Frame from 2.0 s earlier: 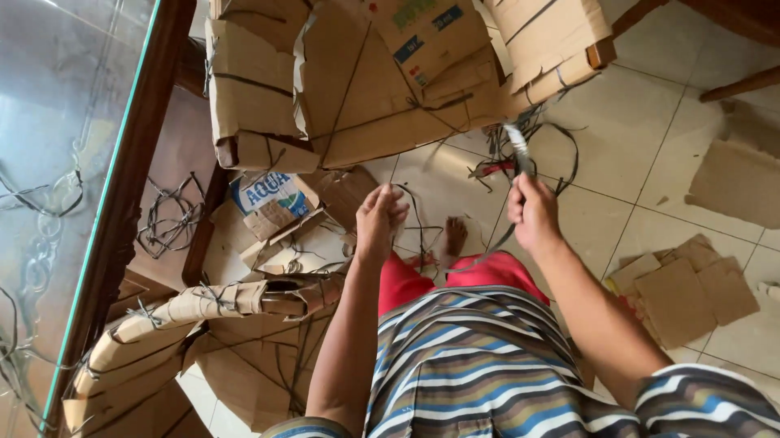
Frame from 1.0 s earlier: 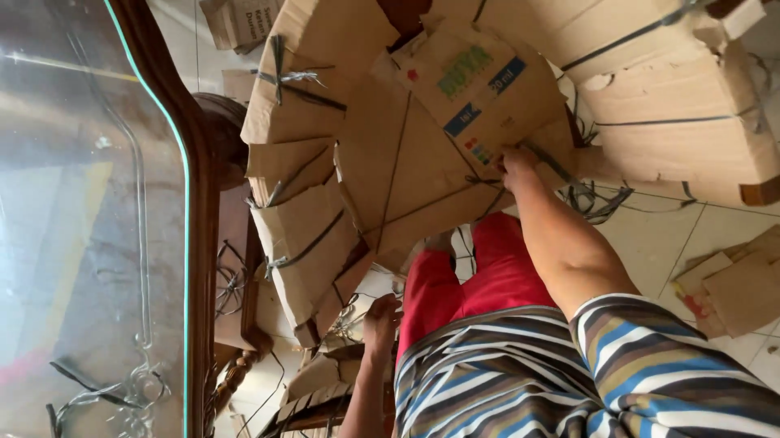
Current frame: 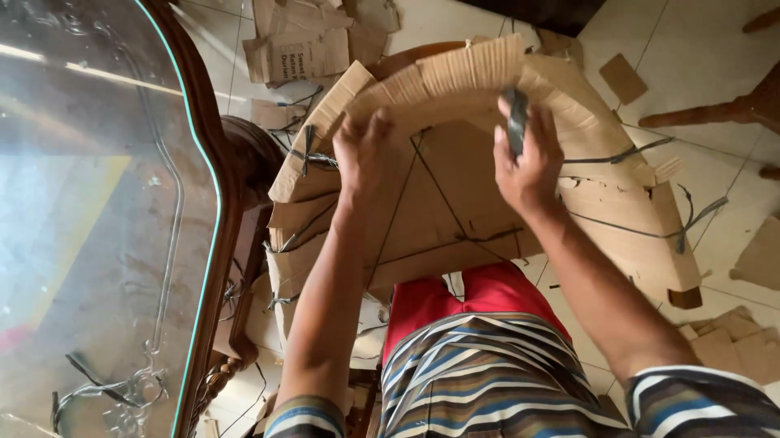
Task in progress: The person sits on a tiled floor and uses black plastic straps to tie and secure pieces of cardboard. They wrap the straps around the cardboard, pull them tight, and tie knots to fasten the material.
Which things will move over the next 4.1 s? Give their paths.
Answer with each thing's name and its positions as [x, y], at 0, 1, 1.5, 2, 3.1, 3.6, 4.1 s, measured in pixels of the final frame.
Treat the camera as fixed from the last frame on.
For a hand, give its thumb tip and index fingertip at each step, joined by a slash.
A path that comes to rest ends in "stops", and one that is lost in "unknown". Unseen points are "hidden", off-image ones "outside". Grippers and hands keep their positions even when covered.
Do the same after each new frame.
cardboard sheet with green and blue print: [441, 85] [436, 74] [444, 67] [447, 62] [451, 73] [457, 79] [456, 78]
black plastic strap: [516, 119] [468, 55] [437, 142] [408, 128] [428, 148] [467, 147] [460, 150]
left hand: [388, 108]/[389, 115] [411, 86]/[402, 44] [412, 90]/[394, 51] [418, 71]/[403, 40] [398, 75]/[407, 47] [409, 89]/[411, 33] [413, 87]/[412, 33]
right hand: [502, 124]/[502, 102] [469, 71]/[475, 43] [446, 106]/[448, 116] [447, 102]/[441, 89] [440, 126]/[435, 128] [449, 188]/[459, 168] [444, 174]/[442, 175]

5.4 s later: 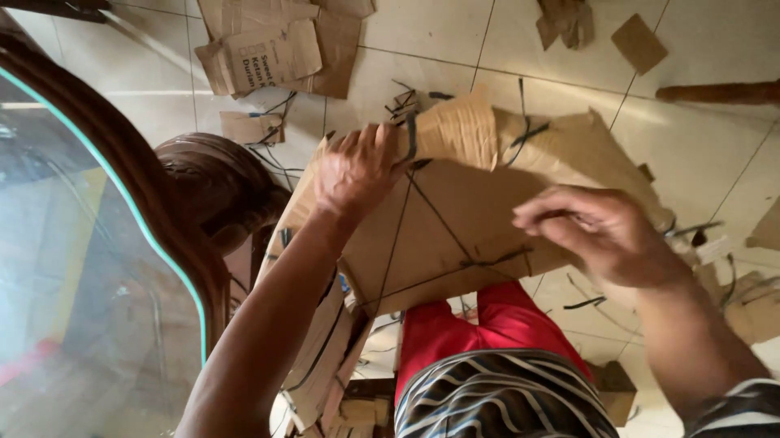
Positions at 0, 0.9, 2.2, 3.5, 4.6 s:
cardboard sheet with green and blue print: [441, 131] [439, 140] [404, 144] [433, 131] [433, 131]
black plastic strap: [411, 136] [458, 102] [374, 83] [405, 155] [402, 147]
left hand: [411, 163]/[389, 125] [399, 141]/[393, 126] [400, 146]/[384, 125] [392, 134]/[390, 99] [389, 143]/[375, 119]
right hand: [542, 220]/[522, 222] [475, 83]/[477, 112] [395, 100]/[377, 87] [418, 159]/[420, 165] [409, 139]/[412, 136]

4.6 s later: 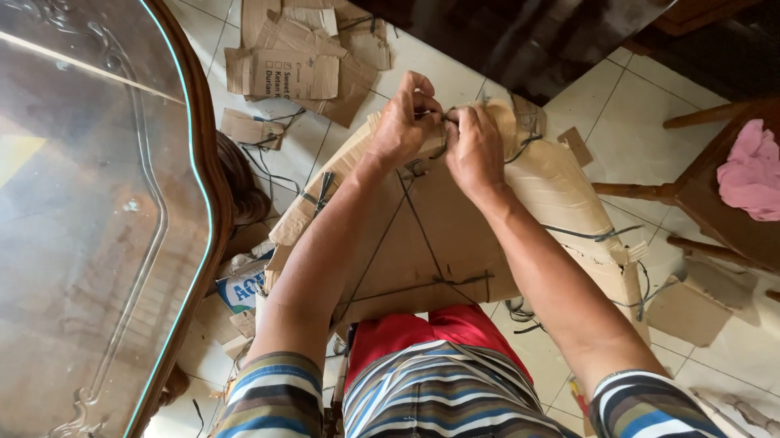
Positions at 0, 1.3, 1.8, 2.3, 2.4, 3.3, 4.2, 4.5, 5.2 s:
black plastic strap: [442, 124] [446, 138] [446, 130] [449, 130] [447, 127] [466, 111] [448, 102] [450, 113] [450, 115]
left hand: [435, 119]/[432, 96] [449, 67]/[437, 84] [431, 71]/[428, 89] [449, 108]/[453, 102] [450, 111]/[454, 107] [451, 123]/[445, 132] [442, 111]/[442, 82] [441, 114]/[444, 92] [440, 121]/[438, 122]
right hand: [447, 122]/[451, 119] [475, 120]/[468, 147] [493, 131]/[482, 157] [495, 135]/[480, 158] [496, 136]/[480, 159] [480, 65]/[469, 92] [449, 117]/[450, 110] [458, 126]/[454, 124] [451, 121]/[453, 119]

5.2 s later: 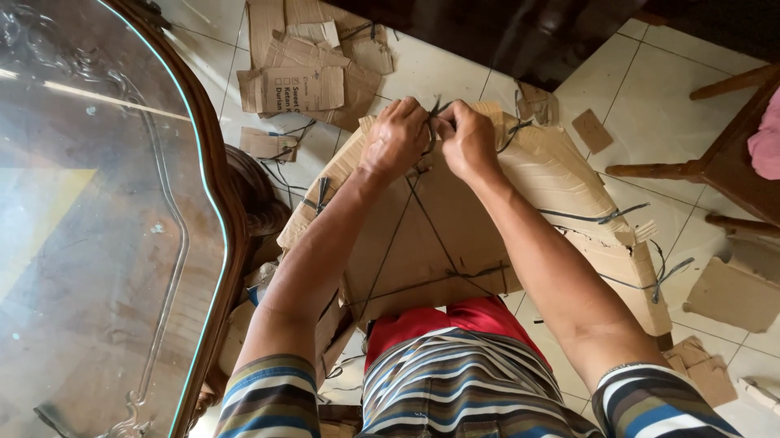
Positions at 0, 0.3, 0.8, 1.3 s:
left hand: [425, 123]/[423, 125] [421, 113]/[414, 109] [376, 223]/[367, 238] [374, 356]/[379, 367]
right hand: [436, 122]/[439, 120] [449, 146]/[450, 142] [504, 292]/[515, 302] [501, 326]/[494, 321]

